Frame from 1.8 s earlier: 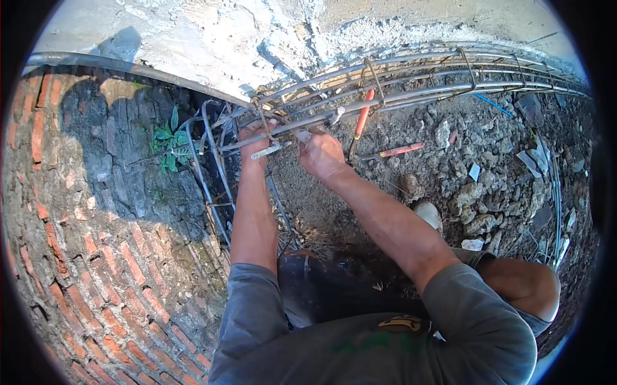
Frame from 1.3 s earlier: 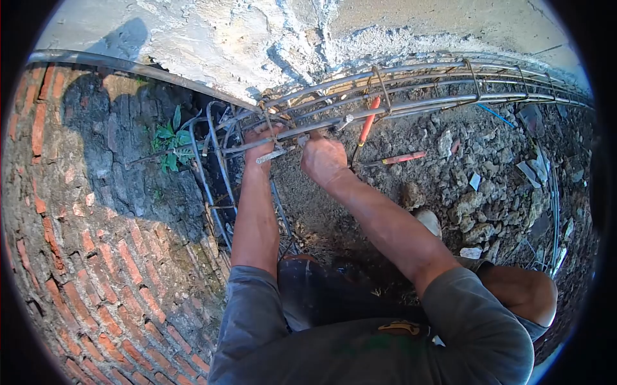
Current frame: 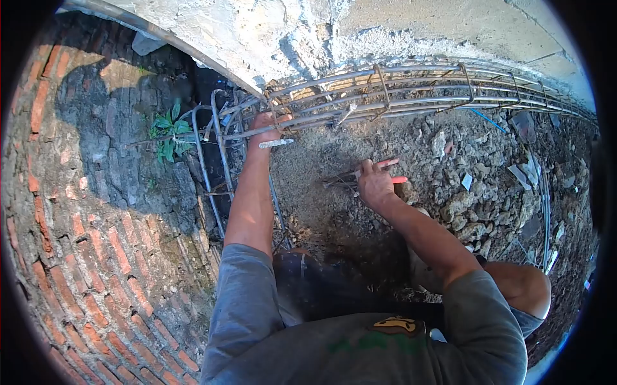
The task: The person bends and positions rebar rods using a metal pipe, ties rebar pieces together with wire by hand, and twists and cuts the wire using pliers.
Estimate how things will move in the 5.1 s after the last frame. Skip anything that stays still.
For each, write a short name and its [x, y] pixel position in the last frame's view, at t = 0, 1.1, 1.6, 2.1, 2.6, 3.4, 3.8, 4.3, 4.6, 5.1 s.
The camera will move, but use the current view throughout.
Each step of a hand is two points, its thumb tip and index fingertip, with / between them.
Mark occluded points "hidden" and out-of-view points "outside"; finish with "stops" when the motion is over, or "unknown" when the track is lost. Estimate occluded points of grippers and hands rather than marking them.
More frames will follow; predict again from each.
red-handled pliers: [368, 176] [329, 162] [319, 158] [321, 158] [319, 167] [331, 160] [324, 157] [330, 158] [332, 152] [331, 152]
thin tie wire: [280, 132] [282, 127] [282, 132] [282, 130] [291, 140] [297, 141] hidden hidden hidden hidden
left hand: [264, 106]/[274, 110] [276, 117]/[274, 117] [276, 120]/[275, 119] [270, 117]/[273, 117] [288, 152]/[293, 157] [312, 124]/[324, 134] [316, 124]/[320, 145] [315, 123]/[330, 122] [325, 127]/[332, 135] [324, 130]/[333, 137]
right hand: [366, 184]/[368, 171] [324, 163]/[327, 154] [316, 156]/[316, 156] [314, 157]/[312, 158] [302, 145]/[307, 164] [339, 149]/[324, 169] [329, 187]/[331, 185] [331, 176]/[353, 180] [335, 176]/[345, 178] [337, 178]/[349, 173]

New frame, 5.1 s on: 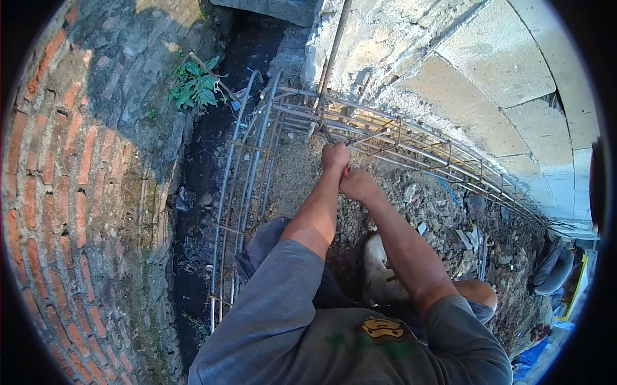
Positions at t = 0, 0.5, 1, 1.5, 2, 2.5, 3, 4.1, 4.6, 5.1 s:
left hand: [341, 143]/[344, 151] [341, 133]/[348, 135] [340, 132]/[346, 137] [332, 138]/[328, 144] [339, 130]/[342, 138] [339, 130]/[344, 136] [340, 136]/[340, 147] [332, 126]/[344, 135] [333, 125]/[339, 133] [338, 127]/[342, 135]
right hand: [339, 181]/[346, 183] [346, 170]/[342, 176] [350, 159]/[346, 171] [337, 175]/[342, 182] [342, 180]/[347, 180] [351, 158]/[343, 170] [346, 169]/[346, 181] [346, 162]/[343, 173] [351, 169]/[363, 166] [348, 162]/[341, 174]

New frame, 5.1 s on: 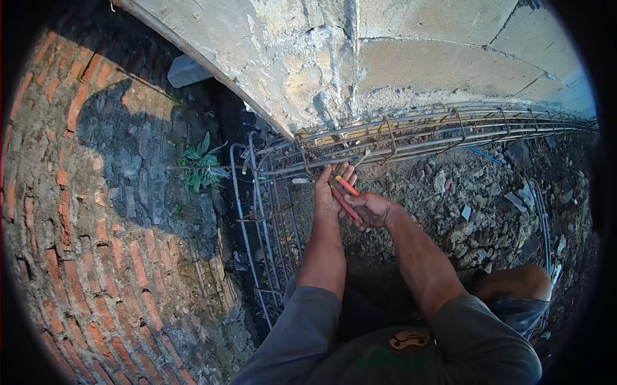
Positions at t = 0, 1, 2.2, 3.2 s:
red-handled pliers: [341, 191] [343, 189] [380, 234] [373, 234]
thin tie wire: hidden hidden [368, 265] [254, 175]
left hand: [327, 162]/[335, 168] [327, 164]/[337, 170] [359, 198]/[357, 205] [254, 183]/[255, 180]
right hand: [346, 197]/[346, 211] [347, 209]/[349, 214] [387, 237]/[390, 239] [376, 216]/[373, 225]

